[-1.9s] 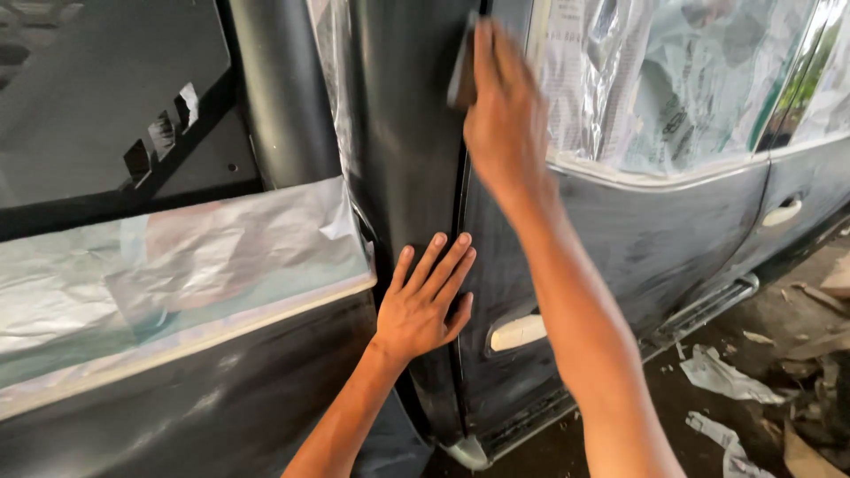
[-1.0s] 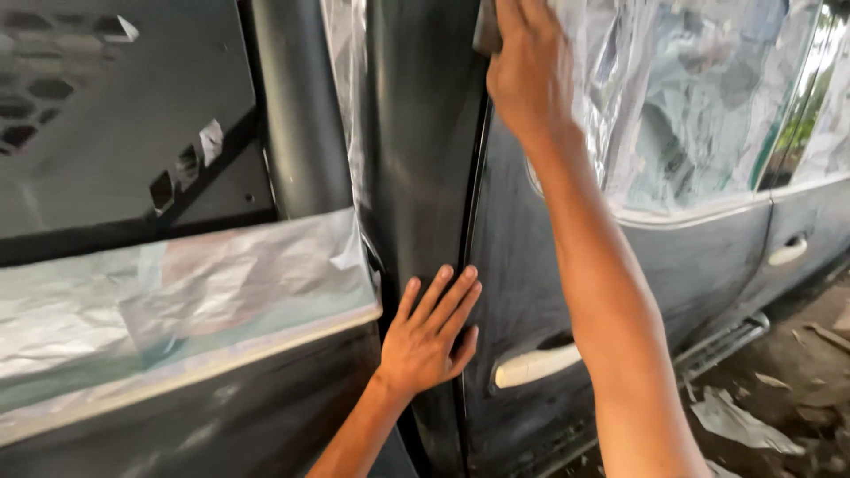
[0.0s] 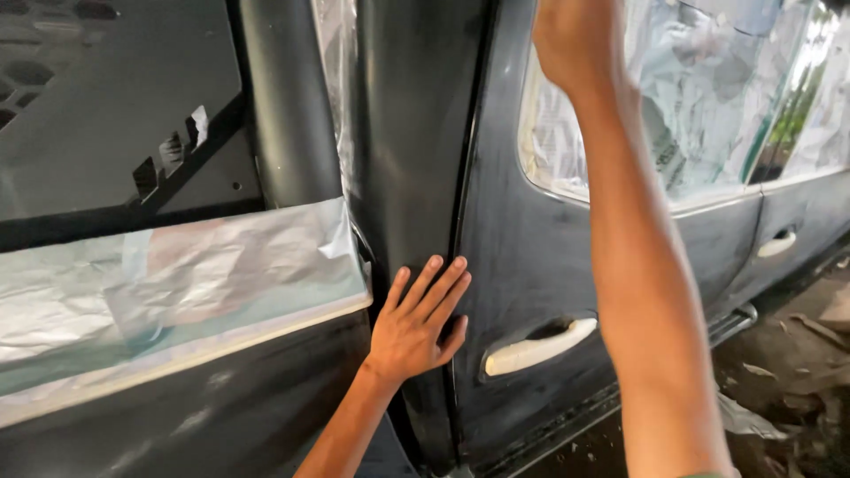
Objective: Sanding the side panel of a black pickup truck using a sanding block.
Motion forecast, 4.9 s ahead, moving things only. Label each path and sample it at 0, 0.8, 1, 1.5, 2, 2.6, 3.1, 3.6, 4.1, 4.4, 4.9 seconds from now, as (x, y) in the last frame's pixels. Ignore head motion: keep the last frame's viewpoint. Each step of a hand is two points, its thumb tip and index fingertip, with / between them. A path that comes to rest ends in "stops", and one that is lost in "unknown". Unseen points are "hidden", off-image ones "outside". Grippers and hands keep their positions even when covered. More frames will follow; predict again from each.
folded grey sandpaper: (503, 175) (507, 439) (508, 372) (477, 308) (478, 271) (475, 210) (478, 202) (485, 131) (494, 50) (497, 12) outside
left hand: (459, 320)/(465, 275) (465, 431)/(450, 425) (435, 377)/(436, 363) (438, 333)/(435, 302) stops
right hand: (558, 23)/(569, 2) (500, 450)/(469, 413) (512, 412)/(484, 382) (476, 320)/(459, 277) (475, 296)/(463, 239) (492, 229)/(471, 171) (492, 218)/(473, 155) (505, 144)/(481, 79) (512, 82)/(492, 9) (517, 45)/outside outside

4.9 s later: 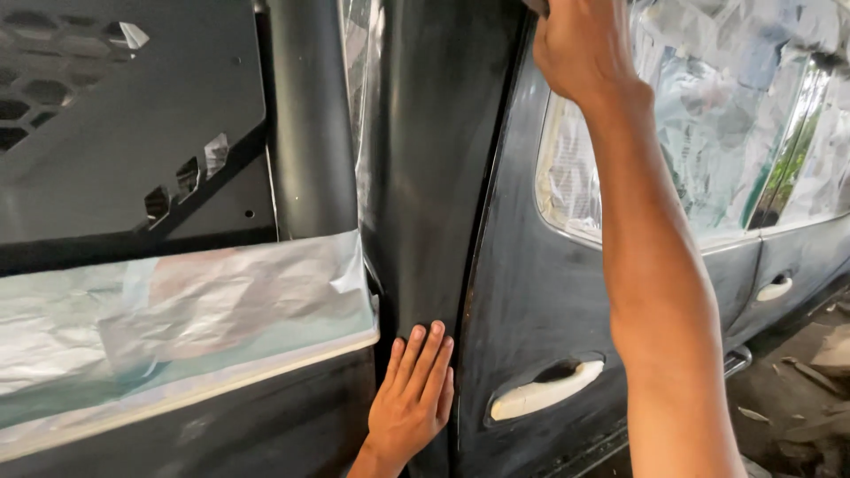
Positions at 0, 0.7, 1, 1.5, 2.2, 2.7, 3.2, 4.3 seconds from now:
folded grey sandpaper: (537, 7) (495, 239) (485, 375) (486, 386) (495, 355) (500, 294) (502, 284) outside
left hand: (448, 374)/(446, 340) (449, 374)/(447, 341) (438, 389)/(442, 358) (433, 395)/(439, 367) (423, 402)/(440, 370) (423, 403)/(440, 371) (426, 399)/(440, 370) outside
right hand: (553, 30)/(542, 4) (511, 251)/(482, 194) (478, 387)/(466, 339) (477, 394)/(467, 352) (480, 364)/(475, 318) (495, 317)/(482, 264) (502, 291)/(490, 238) outside

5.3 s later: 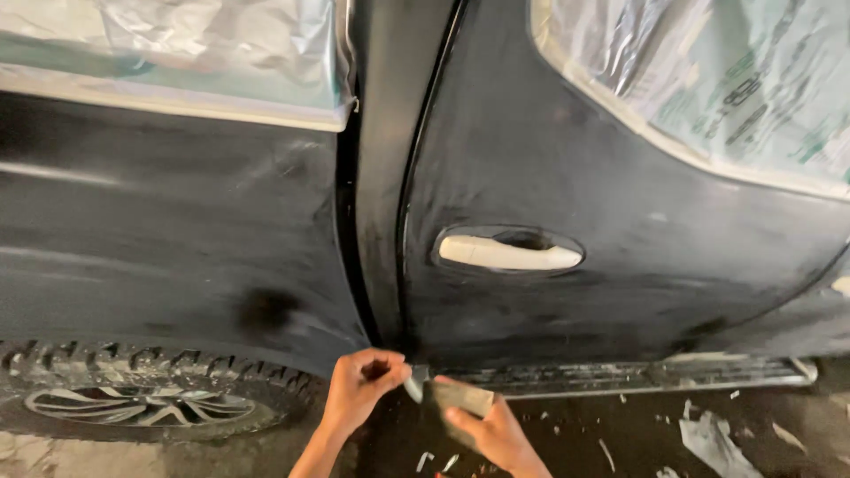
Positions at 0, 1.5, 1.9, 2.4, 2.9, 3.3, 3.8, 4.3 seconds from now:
folded grey sandpaper: (461, 404) (404, 206) (401, 213) (410, 182) (403, 206) (405, 205) (414, 176) (407, 193)
left hand: (404, 370)/(403, 364) (356, 179)/(351, 149) stops
right hand: (448, 414)/(440, 383) (408, 215)/(396, 163) (404, 222)/(390, 166) (401, 210)/(392, 145) (401, 215)/(389, 157) (406, 209)/(392, 152) (407, 196)/(396, 138) (411, 194)/(396, 137)

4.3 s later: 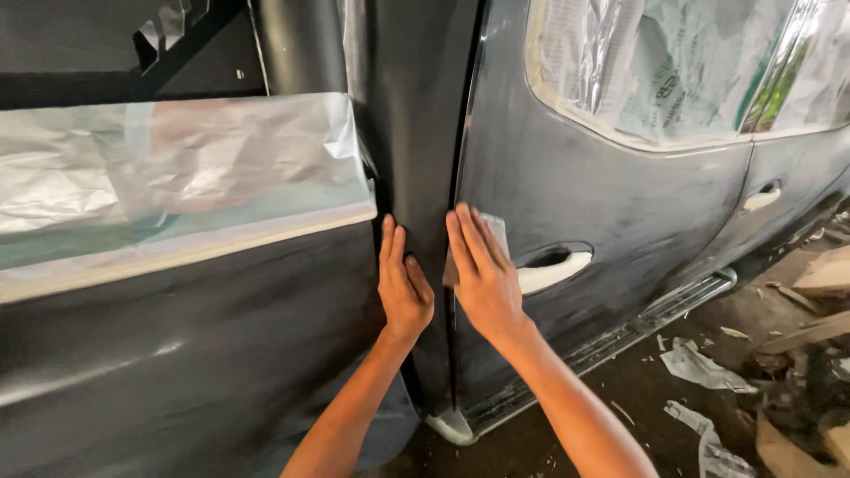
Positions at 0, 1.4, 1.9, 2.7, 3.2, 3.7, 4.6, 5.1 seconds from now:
folded grey sandpaper: (474, 250) (479, 223) (479, 213) (479, 176) (484, 162) (485, 141) (491, 27) (491, 4)
right hand: (469, 249)/(454, 202) (472, 233)/(452, 181) (474, 229)/(455, 178) (472, 201)/(455, 144) (479, 174)/(462, 112) (483, 144)/(465, 89) (506, 29)/outside (508, 8)/outside

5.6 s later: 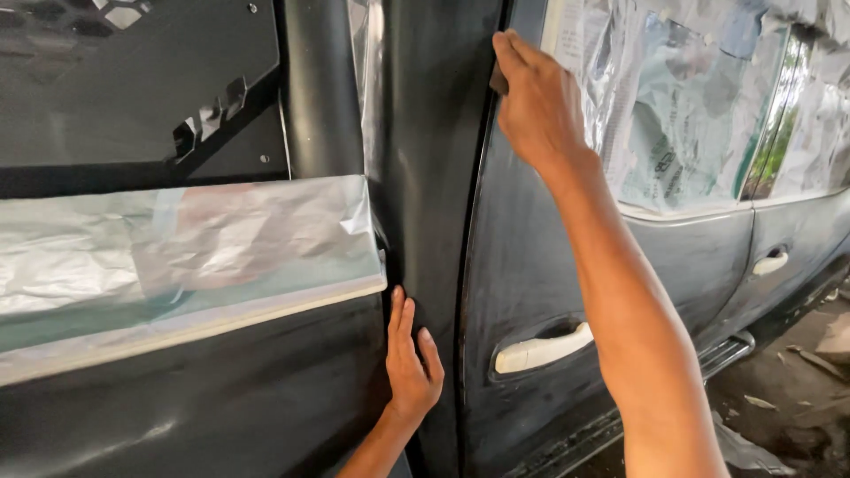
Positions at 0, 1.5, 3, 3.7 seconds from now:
folded grey sandpaper: (502, 76) (507, 80) (518, 111) outside
left hand: (424, 331)/(408, 301) (426, 329)/(410, 300) (426, 330)/(412, 302) outside
right hand: (517, 97)/(497, 45) (516, 103)/(498, 43) (538, 119)/(508, 69) outside

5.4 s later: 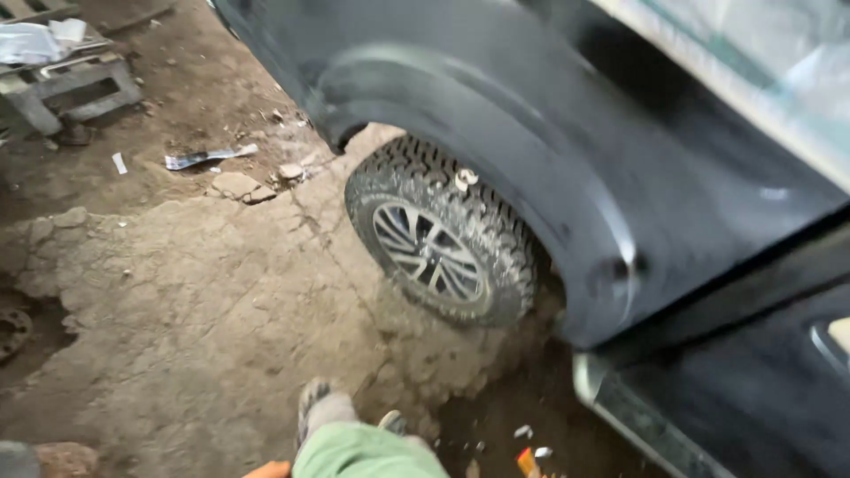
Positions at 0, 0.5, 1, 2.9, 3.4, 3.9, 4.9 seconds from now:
folded grey sandpaper: hidden hidden outside outside outside (679, 474) outside

